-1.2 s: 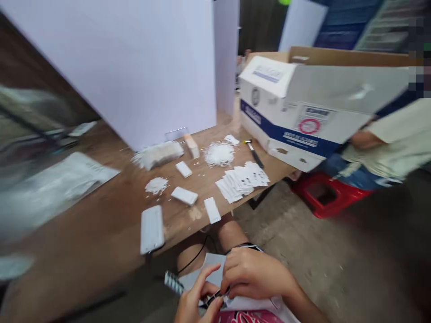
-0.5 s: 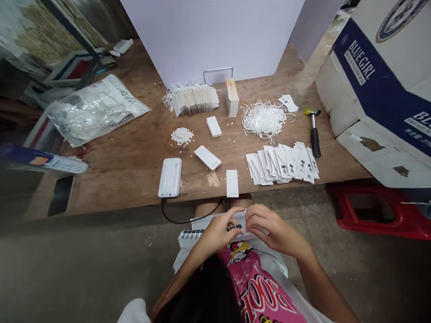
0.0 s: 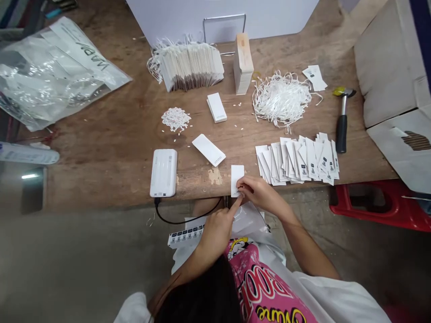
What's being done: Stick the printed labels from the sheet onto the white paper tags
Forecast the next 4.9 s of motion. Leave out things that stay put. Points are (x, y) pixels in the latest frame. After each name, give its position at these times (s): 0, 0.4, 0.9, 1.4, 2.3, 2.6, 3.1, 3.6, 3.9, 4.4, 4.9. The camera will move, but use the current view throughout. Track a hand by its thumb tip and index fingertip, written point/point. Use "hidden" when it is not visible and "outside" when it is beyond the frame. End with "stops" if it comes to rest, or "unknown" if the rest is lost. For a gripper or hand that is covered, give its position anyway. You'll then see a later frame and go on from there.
label sheet with black printed stickers: (198, 232) (198, 229) (199, 229) (197, 230) (198, 230) (201, 227) (207, 219) (206, 217) (202, 221) (197, 229) (193, 238)
white paper tag: (237, 179) (237, 179) (237, 179) (235, 179) (328, 178) (326, 162) hidden hidden hidden hidden hidden
left hand: (232, 218)/(242, 196) (229, 215)/(239, 194) (228, 213)/(237, 191) (228, 213)/(224, 192) (232, 212)/(228, 190) (237, 215)/(239, 196) (242, 222)/(243, 199) (245, 234)/(245, 205) (246, 241)/(245, 208) (234, 220)/(234, 194) (227, 217)/(235, 195)
right hand: (241, 187)/(238, 191) (239, 187)/(236, 189) (246, 188)/(239, 172) (241, 197)/(234, 191) (318, 179)/(328, 176) (318, 189)/(316, 175) (252, 217)/(242, 213) (250, 230)/(241, 235) (249, 238)/(245, 244) (263, 213)/(259, 219) (234, 185)/(230, 188)

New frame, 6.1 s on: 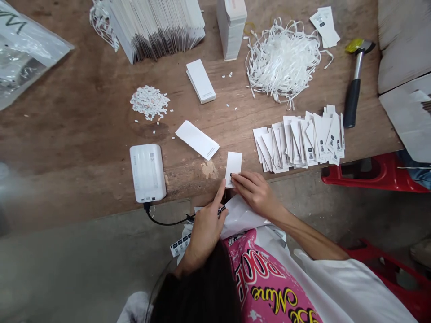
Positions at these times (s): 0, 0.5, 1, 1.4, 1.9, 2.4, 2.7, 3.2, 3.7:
label sheet with black printed stickers: (189, 240) (190, 238) (192, 237) (201, 228) (197, 225) (193, 219) (196, 228) (196, 231) (196, 233)
white paper tag: (234, 169) (234, 171) (355, 158) (341, 142) hidden hidden hidden hidden hidden
white paper tag: hidden hidden (234, 177) (234, 177) (234, 177) (234, 171) (234, 168) (233, 164) (233, 164)
left hand: (224, 210)/(221, 181) (226, 209)/(220, 180) (229, 210)/(224, 181) (241, 216)/(233, 183) (243, 232)/(238, 191) (230, 200)/(226, 167) (229, 207)/(230, 178) stops
right hand: (236, 189)/(229, 182) (243, 192)/(233, 184) (284, 185)/(283, 168) (255, 214)/(242, 204) (252, 234)/(243, 238) (255, 184)/(250, 183) (238, 168)/(234, 164) (234, 171)/(231, 171) (238, 170)/(234, 162)

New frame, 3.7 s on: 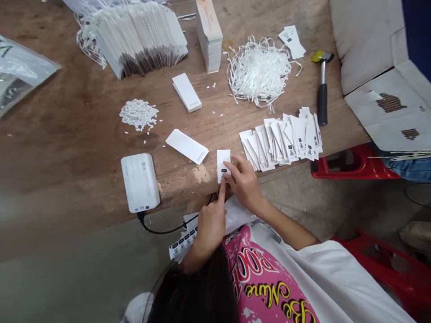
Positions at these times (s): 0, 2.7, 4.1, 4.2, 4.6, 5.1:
label sheet with black printed stickers: (193, 237) (182, 253) (183, 233) (181, 236) (182, 235) (193, 224)
small stack of white paper tags: (187, 92) (217, 127) (224, 163) stops
left hand: (223, 210)/(221, 180) (224, 224)/(216, 191) (236, 236)/(233, 197) (237, 238)/(234, 197) (230, 222)/(221, 185) (227, 208)/(226, 177)
right hand: (229, 172)/(224, 164) (211, 135)/(217, 133) (239, 230)/(229, 232) (238, 232)/(230, 234) (245, 217)/(241, 223) (228, 167)/(225, 172)

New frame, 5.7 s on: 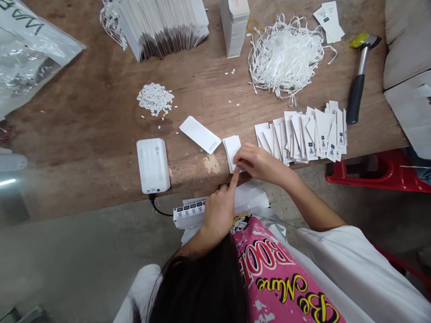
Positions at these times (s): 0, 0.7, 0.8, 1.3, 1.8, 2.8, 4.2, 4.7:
label sheet with black printed stickers: (199, 209) (198, 213) (197, 211) (201, 209) (213, 207) (197, 205) (198, 209) (196, 213)
white paper tag: (234, 153) (236, 154) (237, 154) (345, 143) (337, 142) hidden hidden hidden
left hand: (231, 197)/(235, 168) (231, 197)/(224, 168) (230, 195)/(219, 167) (233, 196)/(229, 172) (233, 204)/(231, 175) (231, 198)/(240, 175) (228, 193)/(238, 168) (228, 199)/(224, 171)
right hand: (238, 161)/(235, 166) (243, 177)/(233, 171) (247, 177)/(238, 171) (347, 160)/(346, 145) (244, 199)/(235, 194) (250, 170)/(245, 171) (243, 161)/(231, 150) (242, 175)/(231, 167)

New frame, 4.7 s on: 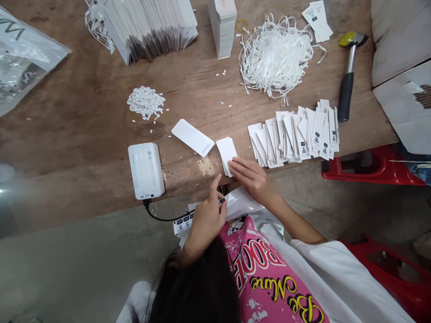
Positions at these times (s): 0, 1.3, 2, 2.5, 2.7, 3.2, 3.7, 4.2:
label sheet with black printed stickers: (191, 218) (194, 218) (209, 216) (214, 218) (214, 218) (212, 216) (195, 210) (195, 210)
white paper tag: (228, 155) (350, 137) (330, 135) hidden hidden hidden hidden hidden
left hand: (223, 202)/(218, 174) (226, 204)/(223, 176) (230, 210)/(230, 179) (235, 219)/(232, 181) (234, 218)/(230, 179) (232, 212)/(226, 178) (227, 204)/(238, 178) (226, 202)/(238, 177)
right hand: (237, 178)/(225, 170) (344, 153)/(346, 143) (238, 207)/(229, 205) (239, 218)/(227, 214) (237, 219)/(227, 215) (238, 212)/(235, 214) (239, 167)/(237, 171) (236, 164)/(232, 170)

